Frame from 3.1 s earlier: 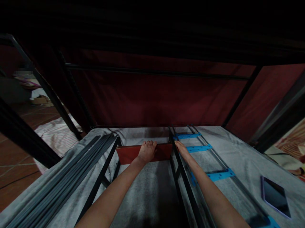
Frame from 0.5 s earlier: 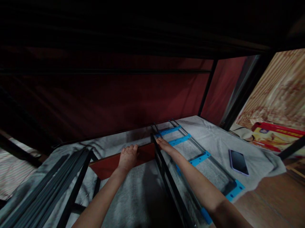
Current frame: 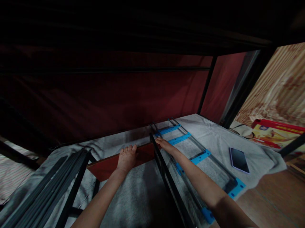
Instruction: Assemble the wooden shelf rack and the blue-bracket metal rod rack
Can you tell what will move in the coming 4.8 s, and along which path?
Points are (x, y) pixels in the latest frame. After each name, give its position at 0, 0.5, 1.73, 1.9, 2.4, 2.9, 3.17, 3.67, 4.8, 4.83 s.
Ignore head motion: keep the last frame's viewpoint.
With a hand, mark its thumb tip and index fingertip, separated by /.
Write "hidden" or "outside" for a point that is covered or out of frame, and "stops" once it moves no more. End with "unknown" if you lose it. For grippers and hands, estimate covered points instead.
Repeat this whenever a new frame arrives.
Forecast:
left hand: (136, 153)/(136, 149) (136, 153)/(135, 149) (136, 153)/(135, 149) (136, 153)/(136, 148) (136, 153)/(135, 149) (133, 157)/(136, 145) (116, 161)/(120, 146) (61, 205)/(68, 201) (98, 186)/(99, 186) (97, 186)/(98, 186)

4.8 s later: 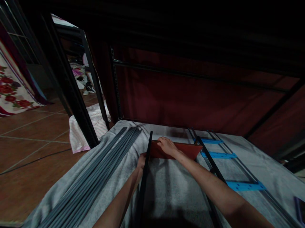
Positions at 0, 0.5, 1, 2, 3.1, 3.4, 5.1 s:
right hand: (159, 143)/(158, 143) (156, 145)/(149, 141) (155, 147)/(148, 146) (154, 148)/(147, 147) (154, 146)/(148, 146) (155, 146)/(148, 146) (154, 146)/(146, 142)

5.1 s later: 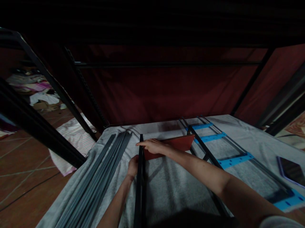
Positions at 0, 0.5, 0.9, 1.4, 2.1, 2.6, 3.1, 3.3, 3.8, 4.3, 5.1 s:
right hand: (145, 149)/(136, 146) (145, 149)/(136, 147) (143, 150)/(136, 147) (144, 150)/(136, 144) (145, 150)/(138, 143) (144, 150)/(139, 140) (145, 150)/(140, 139) (145, 150)/(145, 148) (170, 141)/(167, 133) (196, 141)/(195, 138) (192, 140)/(193, 140)

